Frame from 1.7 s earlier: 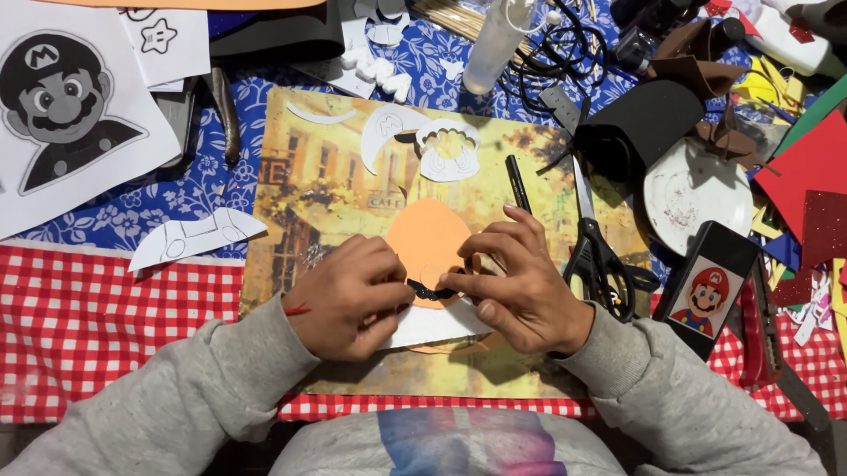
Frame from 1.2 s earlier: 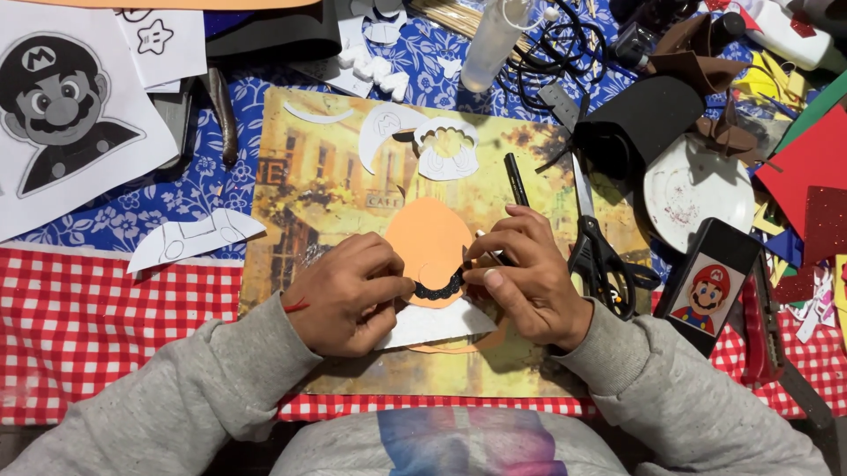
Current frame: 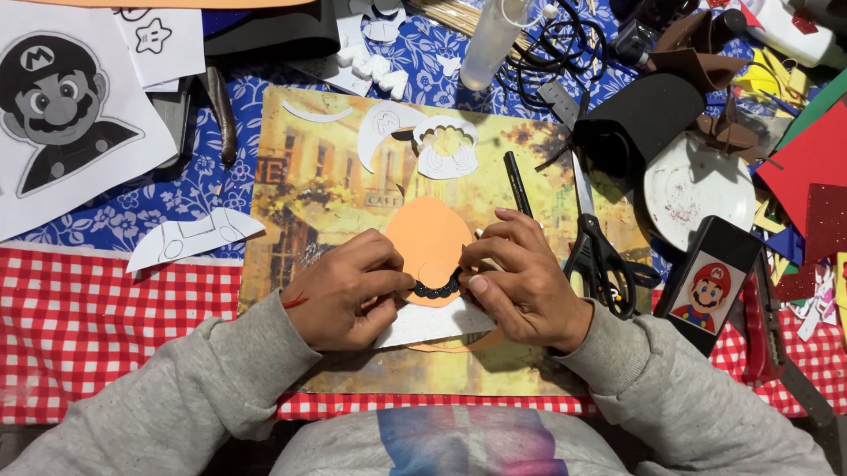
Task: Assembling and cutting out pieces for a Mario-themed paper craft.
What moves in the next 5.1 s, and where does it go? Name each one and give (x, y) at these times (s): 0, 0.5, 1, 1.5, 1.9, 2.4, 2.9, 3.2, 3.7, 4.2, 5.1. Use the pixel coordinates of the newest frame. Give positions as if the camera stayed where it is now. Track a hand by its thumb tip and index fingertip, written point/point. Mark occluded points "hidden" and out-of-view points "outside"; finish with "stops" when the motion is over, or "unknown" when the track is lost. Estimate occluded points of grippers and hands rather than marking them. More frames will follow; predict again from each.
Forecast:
orange foam Mario head with white base: (429, 267) (429, 267) (429, 267) (428, 254) (426, 232) (448, 229) (442, 287) (460, 310) (455, 303) (458, 300) (322, 196)
black glitter mustache: (435, 291) (431, 291) (434, 284) (430, 272) (427, 256) (446, 261) (459, 326) (468, 351) (471, 341) (469, 340) (340, 217)
black pen with white cap: (490, 264) (499, 262) (510, 259) (504, 227) (523, 245) (556, 276) (608, 325) stops
left hand: (389, 301)/(408, 289) (384, 298)/(397, 293) (383, 271)/(384, 248) (387, 282)/(380, 215) (377, 253)/(375, 183) (380, 257)/(353, 162) (445, 316)/(444, 257) (460, 336)/(459, 275) (459, 328)/(452, 271) (459, 321)/(448, 264) (329, 203)/(317, 169)
right hand: (477, 286)/(463, 285) (470, 302)/(451, 298) (535, 234)/(502, 231) (487, 249)/(487, 241) (477, 240)/(480, 224) (501, 233)/(521, 199) (512, 297)/(545, 250) (488, 345)/(510, 333) (509, 335)/(529, 331) (501, 326)/(489, 316) (464, 344)/(449, 317)

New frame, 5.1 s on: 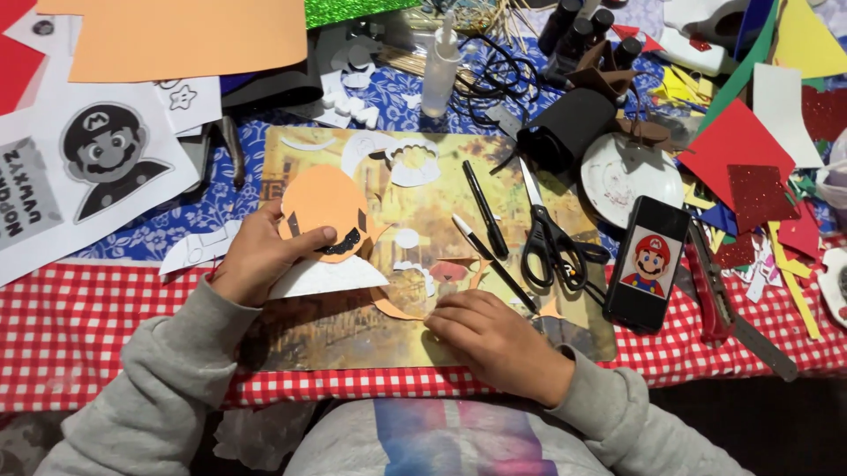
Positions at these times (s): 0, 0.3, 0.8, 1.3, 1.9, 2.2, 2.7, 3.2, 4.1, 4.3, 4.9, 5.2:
orange foam Mario head with white base: (326, 229) (361, 243) (439, 288) (451, 301) (453, 302) (456, 299) (450, 294) (448, 293) (453, 295) stops
black glitter mustache: (341, 246) (379, 267) (448, 319) (455, 339) (456, 338) (455, 336) (451, 330) (449, 327) (451, 327) (450, 328) (438, 327) (438, 327)
left hand: (332, 234)/(323, 211) (368, 261)/(361, 220) (447, 311)/(426, 268) (455, 321)/(436, 275) (456, 319)/(439, 280) (446, 311)/(441, 275) (430, 309)/(428, 274) (427, 310)/(424, 267) (445, 331)/(426, 261) (453, 338)/(424, 251) (451, 338)/(429, 256) (452, 337)/(429, 258)
right hand: (449, 345)/(431, 319) (456, 321)/(456, 292) (479, 318)/(477, 261) (466, 321)/(474, 265) (463, 319)/(475, 266) (469, 317)/(479, 261) (473, 320)/(483, 260) (475, 314)/(485, 259) (476, 313)/(485, 259) (476, 312)/(482, 258) (455, 318)/(471, 258) (455, 317)/(473, 258)

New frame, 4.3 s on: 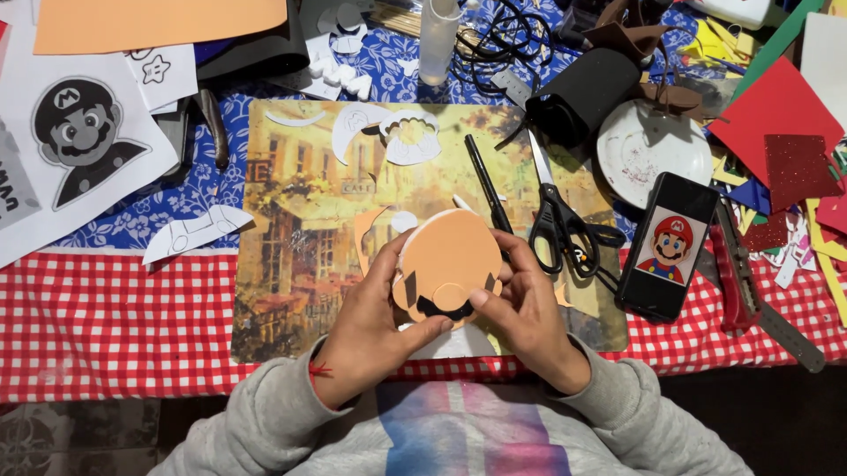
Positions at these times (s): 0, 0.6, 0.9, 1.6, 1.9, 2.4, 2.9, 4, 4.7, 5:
orange foam Mario head with white base: (450, 278) (448, 280) (448, 280) (445, 278) (443, 280) (443, 286) (440, 291) stops
black glitter mustache: (446, 311) (433, 310) (434, 310) (443, 310) (445, 311) (431, 314) (428, 317) (429, 317) (436, 325) (437, 324)
left hand: (448, 323)/(418, 230) (447, 322)/(423, 234) (447, 322)/(423, 237) (442, 321)/(425, 242) (443, 321)/(424, 240) (443, 328)/(428, 243) (439, 328)/(427, 243) (439, 333)/(436, 248) stops
right hand: (474, 294)/(483, 235) (451, 300)/(470, 235) (452, 300)/(472, 235) (471, 302)/(478, 237) (485, 294)/(499, 235) (460, 313)/(476, 289) (452, 322)/(449, 283) (461, 318)/(453, 288) stops

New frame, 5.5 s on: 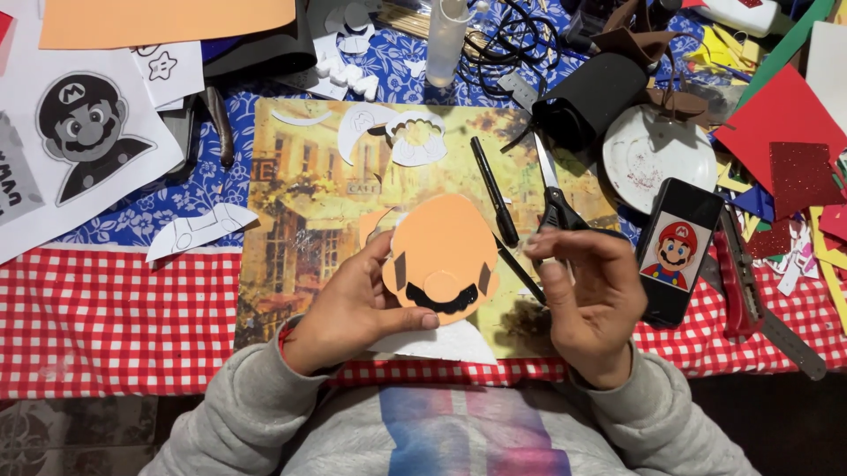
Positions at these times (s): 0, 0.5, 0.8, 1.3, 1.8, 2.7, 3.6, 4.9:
orange foam Mario head with white base: (441, 275) (437, 263) (430, 259) (430, 244) (445, 241) (460, 238) (401, 235) (295, 218)
black glitter mustache: (442, 303) (440, 294) (438, 288) (444, 274) (455, 271) (473, 273) (416, 265) (296, 234)
left hand: (432, 320)/(430, 233) (435, 313)/(421, 227) (436, 312)/(413, 220) (441, 322)/(353, 196) (345, 471)/(323, 470) (310, 298)/(313, 301) (397, 311)/(391, 305) (306, 326)/(301, 322)
right hand: (552, 267)/(568, 241) (514, 305)/(515, 290) (508, 276)/(534, 236) (487, 293)/(499, 245) (497, 285)/(519, 239) (509, 282)/(532, 236) (459, 307)/(471, 243) (534, 278)/(536, 275)

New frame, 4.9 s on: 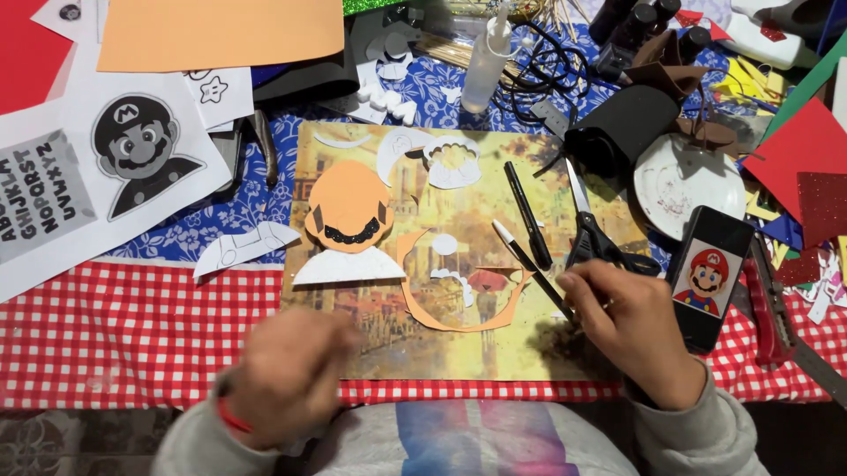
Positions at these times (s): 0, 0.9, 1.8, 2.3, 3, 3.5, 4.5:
ring-shaped orange foam scrap: (461, 297) (461, 297) (461, 297) (461, 297) (467, 306) (618, 218) (603, 163)
left hand: (342, 327)/(338, 322) outside/(605, 406) (201, 303)/(168, 254) (428, 342)/(433, 315) (437, 343)/(451, 316) (433, 325)/(440, 300) (464, 301)/(469, 284)
right hand: (561, 285)/(562, 282) (656, 422)/(653, 291) (539, 427)/(508, 392) (552, 329)/(549, 314) (517, 327)/(487, 300) (608, 249)/(605, 236) (615, 175)/(610, 163)

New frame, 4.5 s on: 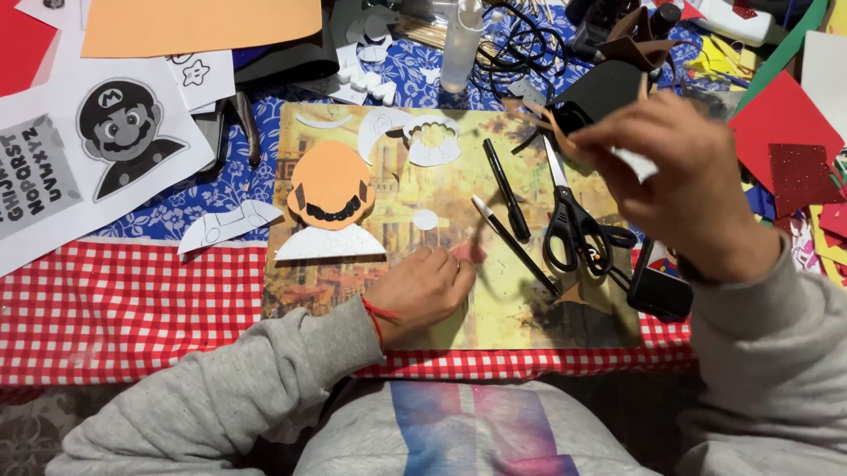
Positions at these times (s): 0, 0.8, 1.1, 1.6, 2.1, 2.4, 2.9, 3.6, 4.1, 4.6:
ring-shaped orange foam scrap: (566, 130) (527, 82) (535, 70) outside outside (536, 1) (537, 37) (533, 61) stops
white paper mustache template: hidden hidden hidden hidden (384, 103) (387, 47) (392, 58) (404, 81) stops
left hand: (452, 284)/(456, 266) (436, 277)/(447, 256) (450, 275)/(449, 263) (438, 253)/(437, 231) (380, 118)/(376, 99) (388, 68)/(376, 47) (397, 17)/(406, 21) (445, 412)/(458, 395) (413, 332)/(405, 326) (442, 331)/(437, 319)
right hand: (589, 152)/(584, 139) (564, 112)/(567, 94) (574, 97)/(577, 83) (582, 24)/(568, 19) (580, 9)/(575, 10) (558, 20)/(558, 23) (584, 26)/(582, 26) (492, 423)/(485, 406) (516, 353)/(512, 339) (493, 308)/(510, 299)

